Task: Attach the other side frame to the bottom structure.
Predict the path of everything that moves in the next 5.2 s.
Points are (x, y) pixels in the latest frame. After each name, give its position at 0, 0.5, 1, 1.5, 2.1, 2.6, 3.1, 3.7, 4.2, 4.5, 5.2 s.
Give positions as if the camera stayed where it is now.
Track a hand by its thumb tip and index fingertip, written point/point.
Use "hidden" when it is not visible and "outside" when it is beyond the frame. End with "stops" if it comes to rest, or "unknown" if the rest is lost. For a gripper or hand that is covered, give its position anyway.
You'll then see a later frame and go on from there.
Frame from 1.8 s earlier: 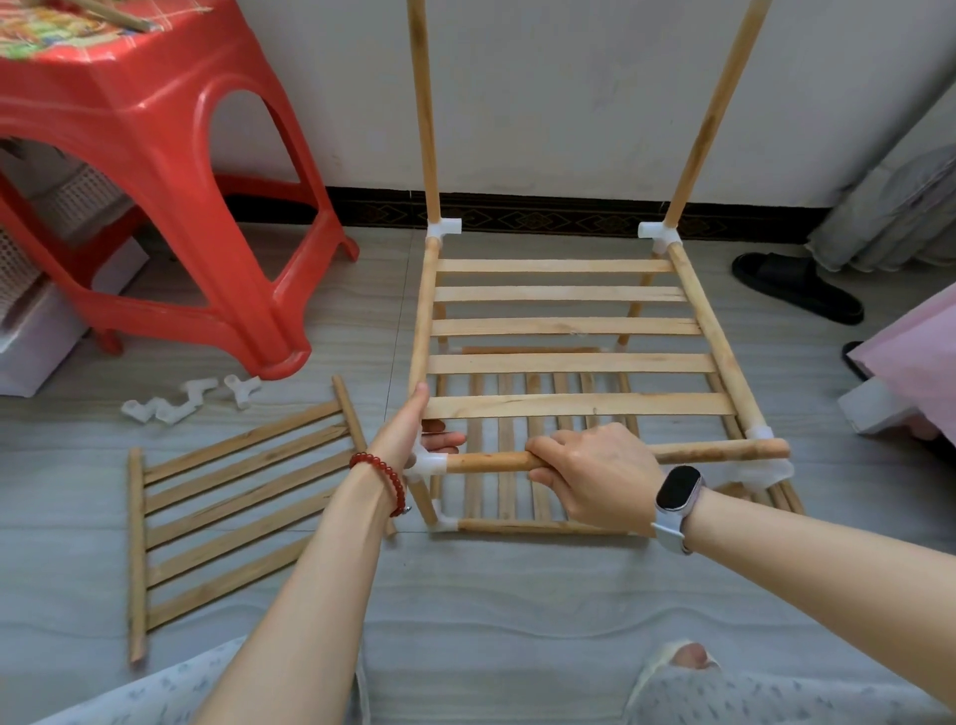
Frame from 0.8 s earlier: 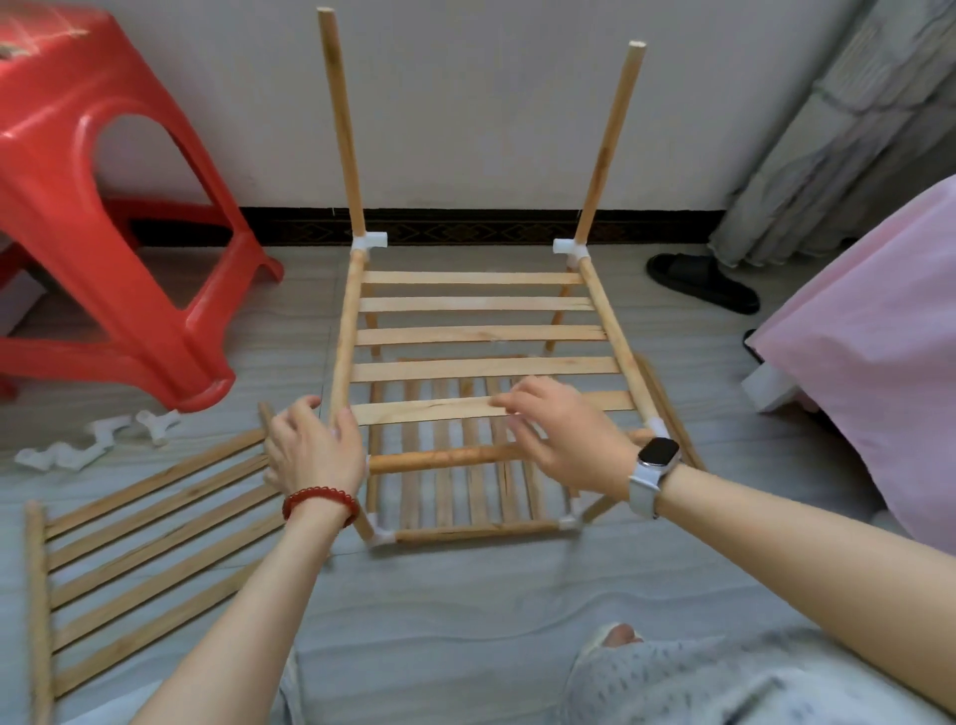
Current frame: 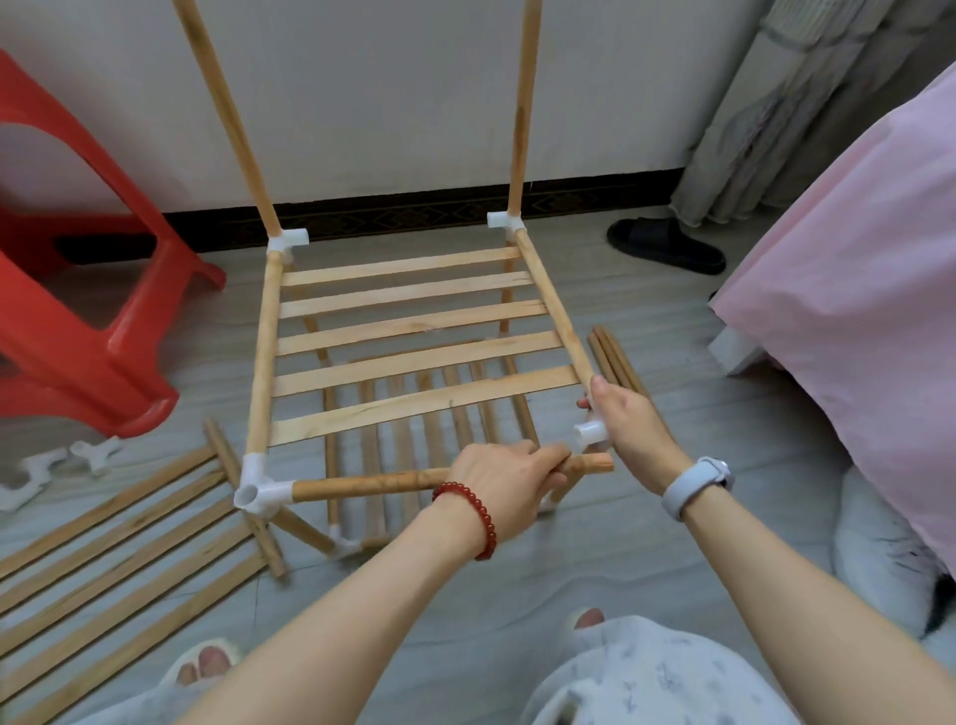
wooden slatted rack: (415, 366) (413, 368) (406, 363) (409, 355) (409, 354) (406, 360) (402, 364) (410, 363) (405, 360) (417, 360) (375, 373)
wooden dowel rod: (448, 477) (439, 478) (431, 466) (431, 466) (431, 455) (421, 461) (410, 467) (417, 461) (412, 473) (409, 465) (279, 454)
left hand: (567, 456)/(564, 440) (552, 463)/(548, 458) (549, 385)/(592, 333) (531, 382)/(573, 330) (568, 437)/(553, 436) (563, 442)/(545, 446) (548, 447)/(516, 449) (620, 432)/(576, 433) (607, 437)/(563, 471) (600, 447)/(555, 473) (436, 517)/(411, 517)
right hand: (590, 374)/(574, 405) (565, 402)/(580, 424) (573, 408)/(584, 436) (597, 385)/(605, 422) (607, 370)/(595, 413) (626, 367)/(591, 389) (592, 360)/(553, 369) (550, 368)/(547, 383) (547, 339)/(545, 363) (556, 368)/(553, 387) (447, 410)/(471, 434)

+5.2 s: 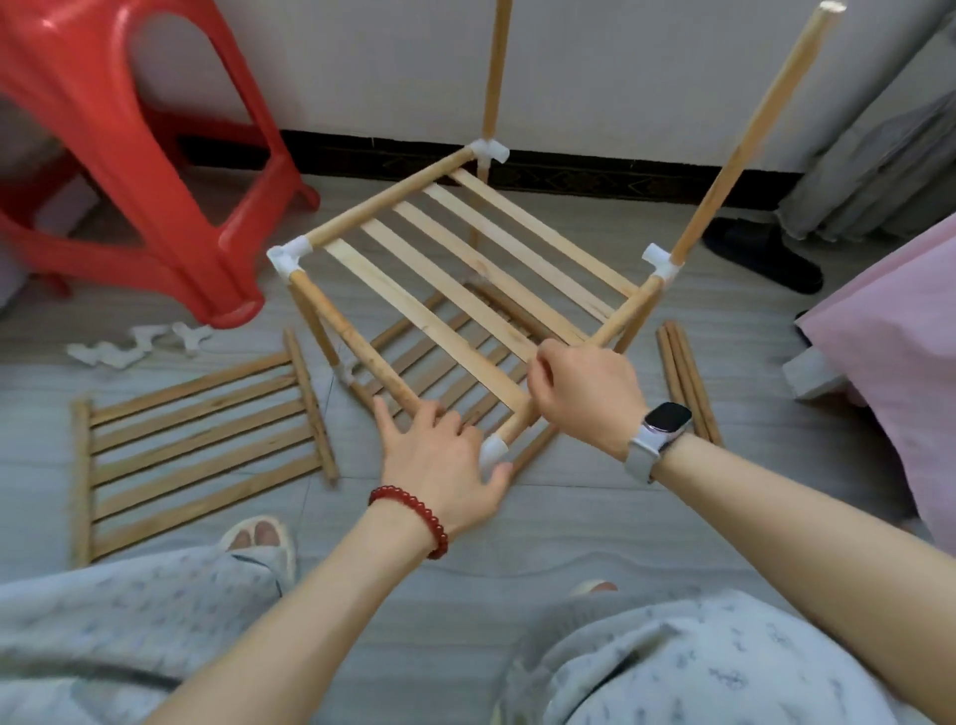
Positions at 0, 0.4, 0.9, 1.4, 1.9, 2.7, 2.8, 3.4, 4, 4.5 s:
wooden slatted rack: (471, 306) (459, 303) (474, 306) (483, 300) (488, 298) (480, 290) (479, 288) (477, 290) (466, 280) (446, 270)
wooden dowel rod: (373, 360) (348, 343) (352, 323) (353, 310) (355, 316) (356, 310) (359, 308) (361, 300) (333, 250) (434, 155)
left hand: (501, 449)/(474, 446) (441, 418)/(432, 413) (433, 445)/(433, 443) (457, 432)/(438, 369) (399, 365)/(411, 384) (402, 362)/(403, 375) (407, 360)/(406, 375) (398, 355)/(379, 352) (333, 297)/(332, 305) (448, 337)/(419, 285)
right hand: (530, 355)/(547, 383) (464, 368)/(457, 361) (482, 376)/(484, 388) (468, 387)/(471, 395) (518, 338)/(535, 362) (512, 339)/(503, 346) (508, 339)/(500, 347) (613, 312)/(606, 307) (627, 318)/(626, 338) (536, 392)/(543, 336)

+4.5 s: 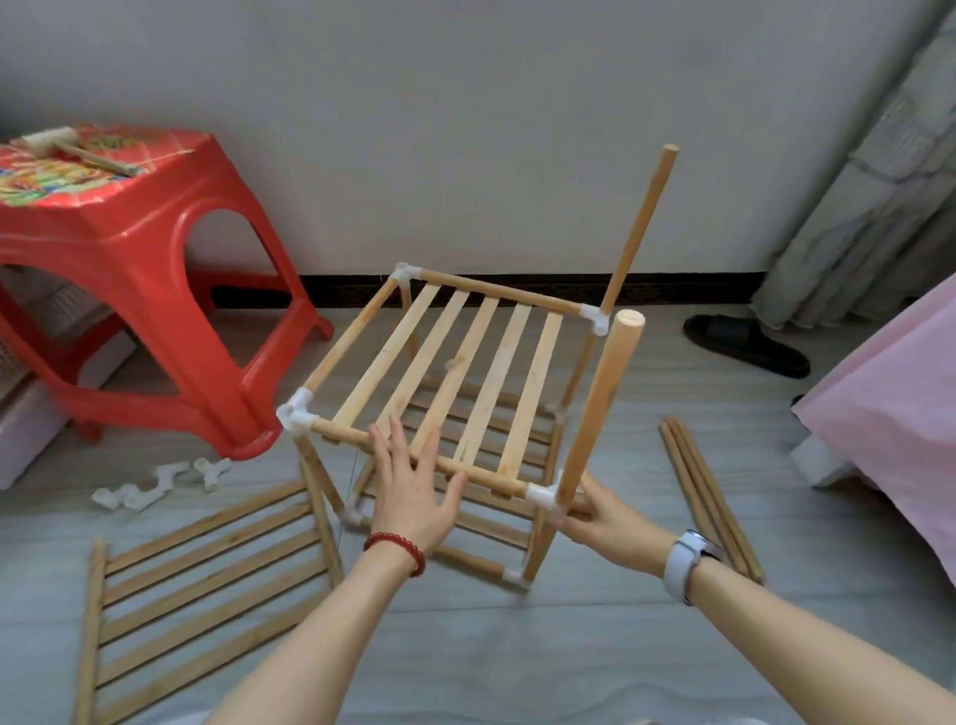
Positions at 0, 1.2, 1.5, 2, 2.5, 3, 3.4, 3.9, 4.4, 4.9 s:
wooden slatted rack: (456, 404) (478, 376) (475, 376) (477, 379) (466, 444) (456, 463) (453, 452) (462, 450) (460, 443) (460, 441)
wooden dowel rod: (690, 493) (690, 483) (675, 485) (657, 498) (579, 536) (548, 551) (517, 563) (519, 555) (502, 542) (493, 535)
left hand: (460, 466)/(431, 417) (545, 410)/(540, 354) (541, 417)/(539, 361) (480, 421)/(496, 376) (446, 478)/(478, 452) (323, 555)/(301, 567) (333, 523)/(335, 547) (327, 522)/(336, 517) (333, 516)/(351, 534) (337, 515)/(359, 521)
right hand: (549, 515)/(550, 456) (695, 533)/(706, 518) (682, 543)/(693, 540) (663, 508)/(661, 524) (579, 532)/(578, 537) (518, 538)/(513, 533) (465, 559)/(478, 550) (477, 548)/(485, 541) (456, 543)/(462, 528) (435, 541)/(455, 549)

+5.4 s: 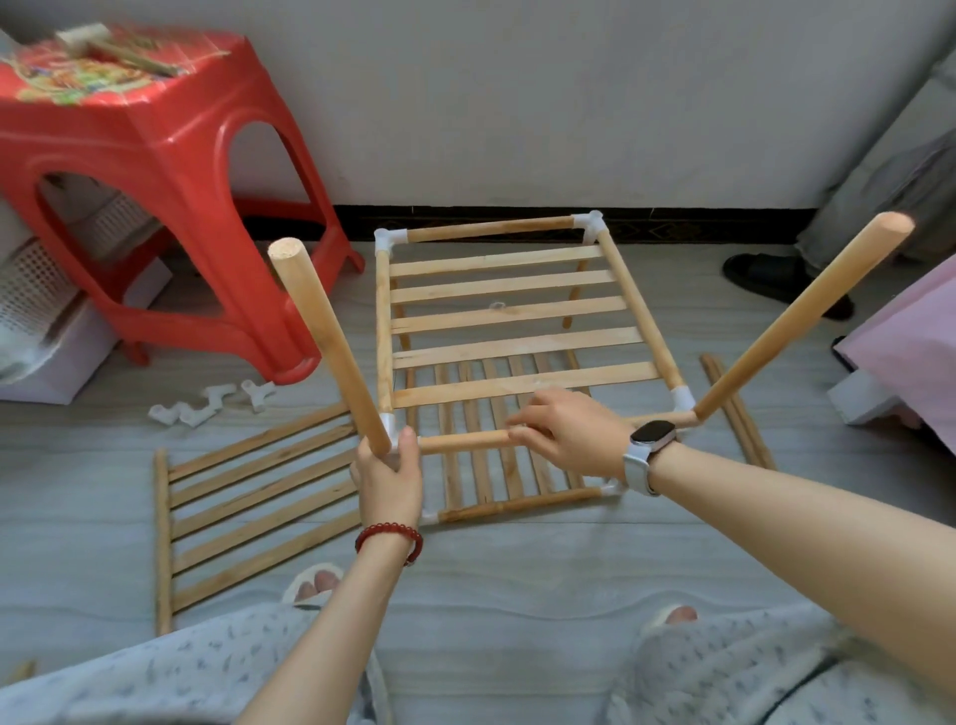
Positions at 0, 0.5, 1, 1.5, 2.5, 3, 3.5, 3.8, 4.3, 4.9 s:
wooden slatted rack: (515, 351) (506, 351) (510, 361) (504, 357) (496, 349) (487, 345) (503, 348) (497, 350) stops
wooden dowel rod: (556, 433) (549, 434) (564, 444) (551, 452) (539, 439) (539, 439) (546, 425) (535, 430) (534, 423) (530, 423)
wooden dowel rod: (795, 321) (795, 321) (836, 293) (818, 300) (774, 297) (796, 346) (827, 290) (824, 293) (810, 294) (796, 296)
left hand: (405, 424)/(398, 440) (589, 447)/(589, 428) (668, 426)/(646, 419) (656, 439)/(636, 438) (643, 358)/(663, 343) (618, 359)/(649, 344) (654, 383)/(649, 370) (651, 419)/(637, 419) (650, 408)/(638, 410) (628, 410)/(595, 423)
right hand: (511, 429)/(510, 429) (676, 408)/(686, 415) (692, 381)/(668, 382) (674, 390)/(697, 408) (682, 380)/(686, 403) (671, 399)/(684, 418) (686, 376)/(686, 400) (685, 376)/(681, 400) (679, 378)/(672, 398) (701, 361)/(678, 367)

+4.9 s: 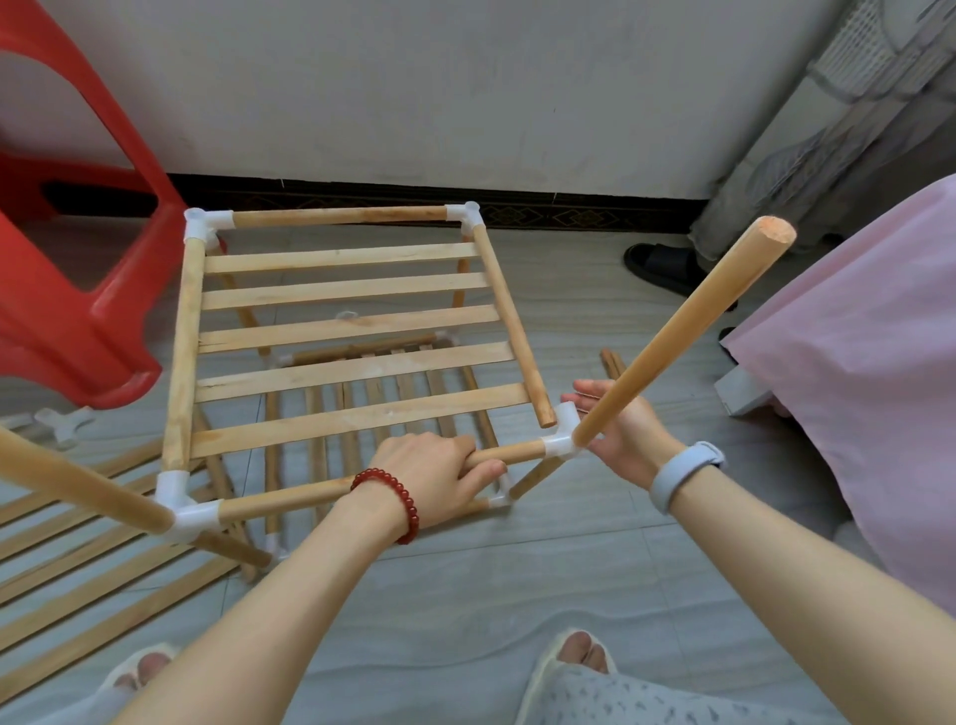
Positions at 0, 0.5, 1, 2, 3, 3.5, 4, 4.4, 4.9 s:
wooden slatted rack: (358, 371) (357, 369) (352, 371) (434, 382) (446, 365) (441, 365) (443, 367) (447, 365) (452, 366)
wooden dowel rod: (381, 481) (377, 469) (374, 468) (224, 344) stops
wooden dowel rod: (672, 341) (672, 341) (672, 341) (3, 389) outside outside (89, 314) (129, 326) (65, 354)
left hand: (503, 452)/(470, 463) (499, 445)/(471, 454) (577, 457)/(542, 422) (263, 472)/(260, 476) (242, 425)/(262, 469) (274, 421)/(273, 391) (254, 423)/(278, 421) (281, 420)/(268, 399) (239, 426)/(260, 415)
right hand: (587, 383)/(565, 387) (567, 364)/(523, 383) (511, 385)/(507, 398) (328, 508)/(318, 460) (312, 471)/(312, 459) (329, 482)/(337, 470) (308, 487)/(323, 474) (305, 488)/(320, 473) (314, 496)/(331, 486)

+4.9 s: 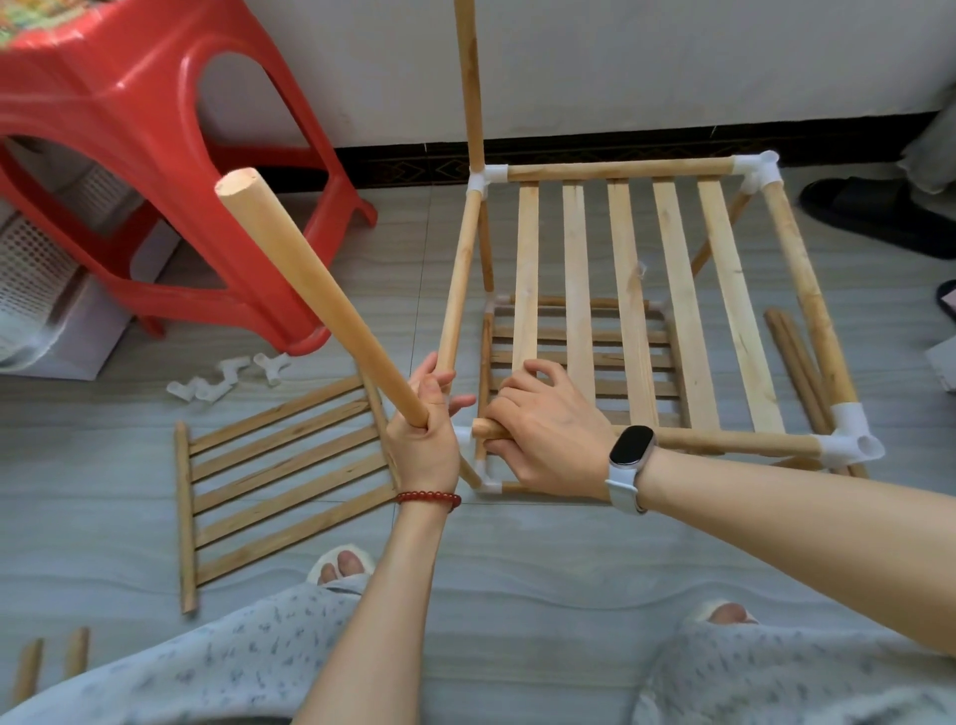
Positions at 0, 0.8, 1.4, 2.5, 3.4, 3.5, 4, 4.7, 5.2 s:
wooden slatted rack: (620, 321) (633, 327) (686, 332) (664, 336) (686, 317) (684, 316) (654, 314) (647, 292) (638, 284)
wooden dowel rod: (329, 302) (319, 285) outside (312, 519) (587, 544) stops
left hand: (424, 373)/(434, 364) (418, 369)/(435, 375) (536, 229)/(553, 261) (494, 370)/(488, 410) (539, 351)/(537, 403) (544, 333)/(541, 382) (563, 338)/(560, 359) (702, 402)/(711, 357) (681, 409)/(679, 402)
right hand: (486, 440)/(498, 432) (490, 440)/(502, 432) (571, 255)/(544, 251) (568, 386)/(604, 442) (553, 384)/(559, 409) (556, 384)/(562, 406) (614, 420)/(659, 452) (805, 341)/(827, 341) (805, 364)/(806, 386)

